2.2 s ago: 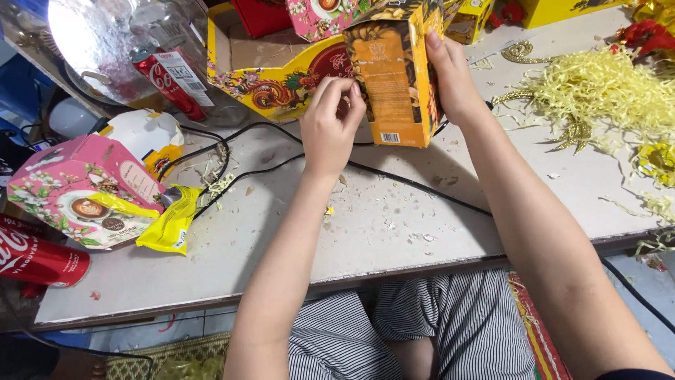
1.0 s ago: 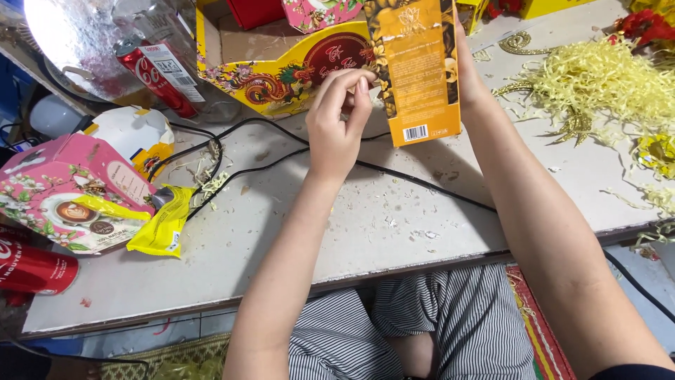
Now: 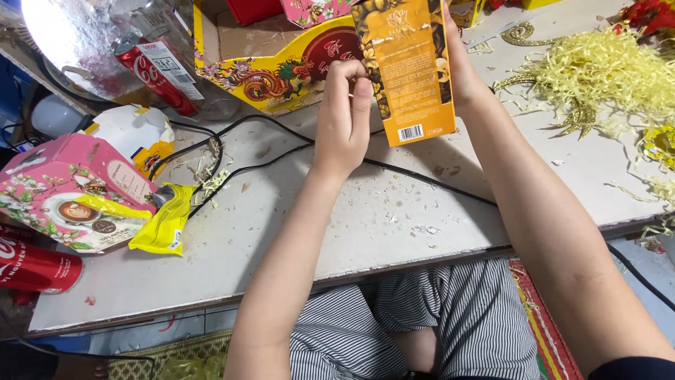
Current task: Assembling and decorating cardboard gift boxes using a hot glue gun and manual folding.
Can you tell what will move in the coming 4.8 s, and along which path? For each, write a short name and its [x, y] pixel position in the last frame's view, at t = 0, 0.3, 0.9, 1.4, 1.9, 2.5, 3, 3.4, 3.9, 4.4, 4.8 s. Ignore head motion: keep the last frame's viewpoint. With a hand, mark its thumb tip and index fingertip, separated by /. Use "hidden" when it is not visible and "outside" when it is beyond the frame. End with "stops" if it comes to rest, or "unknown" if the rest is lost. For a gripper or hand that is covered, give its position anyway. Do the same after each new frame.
orange lotus-print box: [407, 68] [406, 71] [465, 45] [449, 27] [386, 68] [386, 70] [379, 87] [379, 81] [373, 80] [371, 80] [365, 79]
left hand: [363, 82]/[367, 75] [365, 83]/[370, 82] [361, 84]/[365, 80] [341, 86]/[352, 90] [359, 76]/[350, 48] [356, 76]/[348, 70] [345, 71]/[338, 65] [355, 74]/[317, 43] [338, 73]/[327, 46] [331, 78]/[322, 41] [322, 83]/[317, 40]
right hand: [446, 18]/[411, 8] [444, 20]/[410, 7] [489, 22]/[443, 10] [497, 9]/[438, 2] [434, 26]/[396, 33] [418, 40]/[395, 47] [411, 40]/[393, 32] [388, 48]/[389, 26] [372, 57]/[387, 27] [377, 60]/[391, 21] [372, 63]/[390, 24]

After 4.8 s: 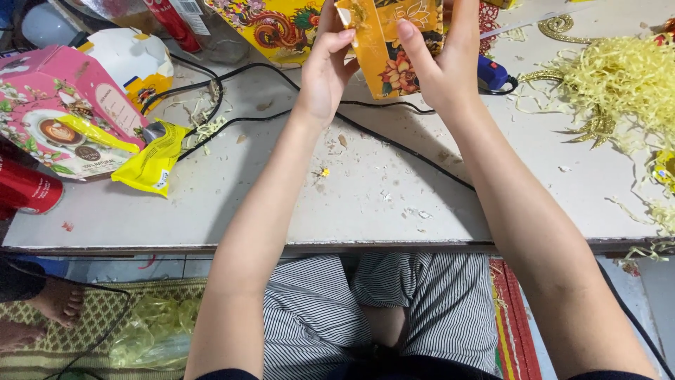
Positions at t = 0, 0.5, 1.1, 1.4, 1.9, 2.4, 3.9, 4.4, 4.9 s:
orange lotus-print box: [392, 40] [383, 35] [381, 34] [382, 35] [392, 37] [389, 34] [398, 56] [406, 42] [416, 37]
left hand: [345, 38]/outside [337, 44]/outside [336, 55]/outside [336, 55]/outside [346, 47]/outside [355, 62]/outside [328, 53]/[329, 38] [359, 34]/[360, 21] [379, 33]/[376, 24]
right hand: [404, 23]/outside [398, 26]/outside [388, 36]/outside [386, 34]/outside [403, 17]/outside [399, 20]/outside [431, 10]/outside stops

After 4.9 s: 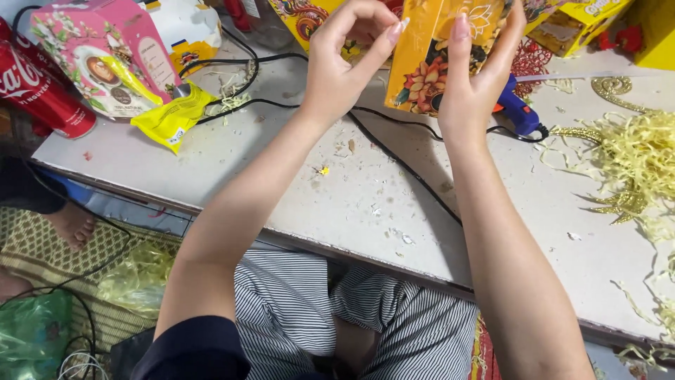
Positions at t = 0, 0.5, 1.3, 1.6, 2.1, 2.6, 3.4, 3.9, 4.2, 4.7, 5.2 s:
orange lotus-print box: [443, 51] [430, 48] [401, 52] [401, 56] [396, 60] [385, 64] [355, 70] [354, 79] [357, 79] [358, 79] [372, 63]
left hand: [396, 36]/[394, 25] [379, 39]/[380, 19] [244, 66]/[221, 36] [242, 89]/[218, 67] [250, 96]/[228, 95] [258, 104]/[244, 75] [277, 81]/[273, 68] [325, 66]/[329, 54] [325, 63]/[339, 56] [334, 44]/[338, 34] [350, 22]/[366, 21]
right hand: [461, 28]/outside [443, 31]/outside [406, 40]/outside [404, 41]/outside [401, 46]/[449, 0] [391, 56]/[432, 6] [358, 79]/[394, 16] [346, 89]/[381, 23] [345, 86]/[381, 25] [347, 80]/[389, 21] [363, 67]/[418, 9]

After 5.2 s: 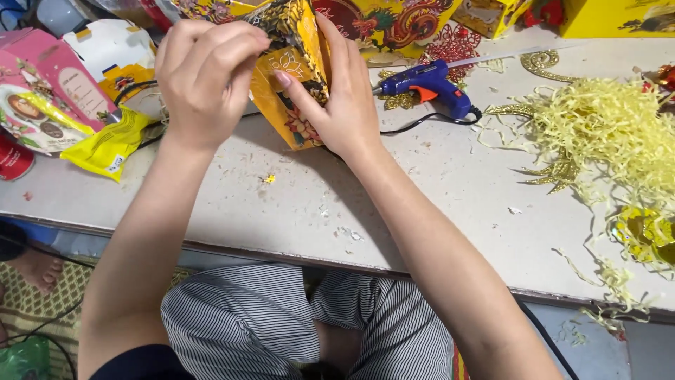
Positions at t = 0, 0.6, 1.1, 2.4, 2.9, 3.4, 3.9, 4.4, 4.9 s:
orange lotus-print box: [290, 74] [290, 86] [286, 87] [287, 84] [285, 84] [280, 85] [276, 88] stops
left hand: [255, 39]/[261, 37] [249, 54]/[260, 59] [251, 49]/[246, 57] [255, 44]/[231, 52] [253, 48]/[249, 51] [252, 48]/[248, 51] [243, 56]/[233, 66] [239, 48]/[225, 71] [247, 59]/[234, 64]
right hand: [282, 78]/[323, 17] [279, 85]/[313, 28] [279, 88]/[311, 29] [277, 83]/[314, 26] [277, 83]/[314, 28] [275, 83]/[312, 27] [273, 92]/[301, 32] stops

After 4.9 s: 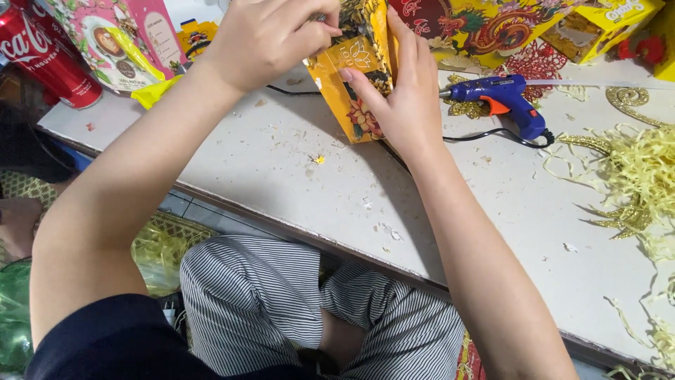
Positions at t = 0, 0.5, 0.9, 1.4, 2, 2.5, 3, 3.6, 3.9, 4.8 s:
left hand: [333, 33]/[320, 36] [324, 42]/[326, 43] [328, 42]/[328, 41] [329, 30]/[322, 37] [335, 31]/[333, 33] [342, 27]/[340, 21] [340, 35]/[333, 22] [345, 29]/[335, 20] [348, 29]/[342, 22] [354, 28]/[343, 16]
right hand: [343, 72]/[390, 13] [338, 72]/[387, 13] [336, 73]/[385, 12] [337, 74]/[385, 10] [342, 71]/[391, 9] [344, 70]/[393, 12] [344, 70]/[393, 12] [346, 67]/[394, 11] [351, 65]/[398, 13] [353, 63]/[399, 13]

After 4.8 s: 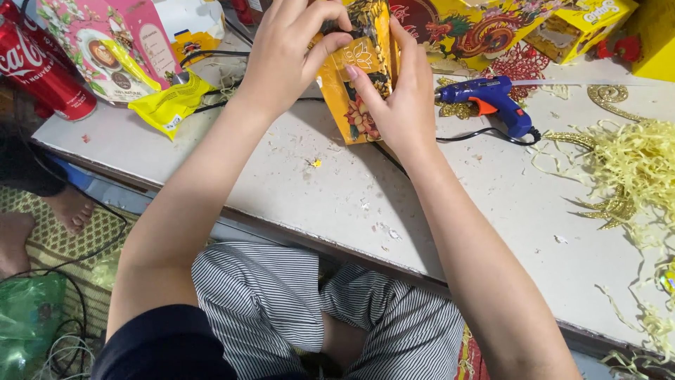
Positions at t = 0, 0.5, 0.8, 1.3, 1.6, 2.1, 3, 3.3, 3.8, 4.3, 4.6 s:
orange lotus-print box: [356, 70] [353, 68] [351, 67] [350, 69] [346, 68] [347, 67] [347, 68] [278, 89] [297, 100] stops
left hand: [351, 36]/[340, 25] [347, 37]/[338, 27] [346, 40]/[335, 12] [335, 35]/[348, 5] [333, 34]/[355, 24] [336, 28]/[346, 39] [342, 138]/[302, 57] [299, 151]/[239, 96] [311, 160]/[257, 100] stops
right hand: [350, 69]/[392, 22] [348, 70]/[391, 21] [348, 69]/[390, 20] [346, 69]/[390, 20] [345, 70]/[388, 18] [345, 73]/[388, 19] [374, 64]/[375, 43] [332, 83]/[346, 36] [336, 78]/[340, 58] [346, 72]/[343, 61] [347, 74]/[344, 61]

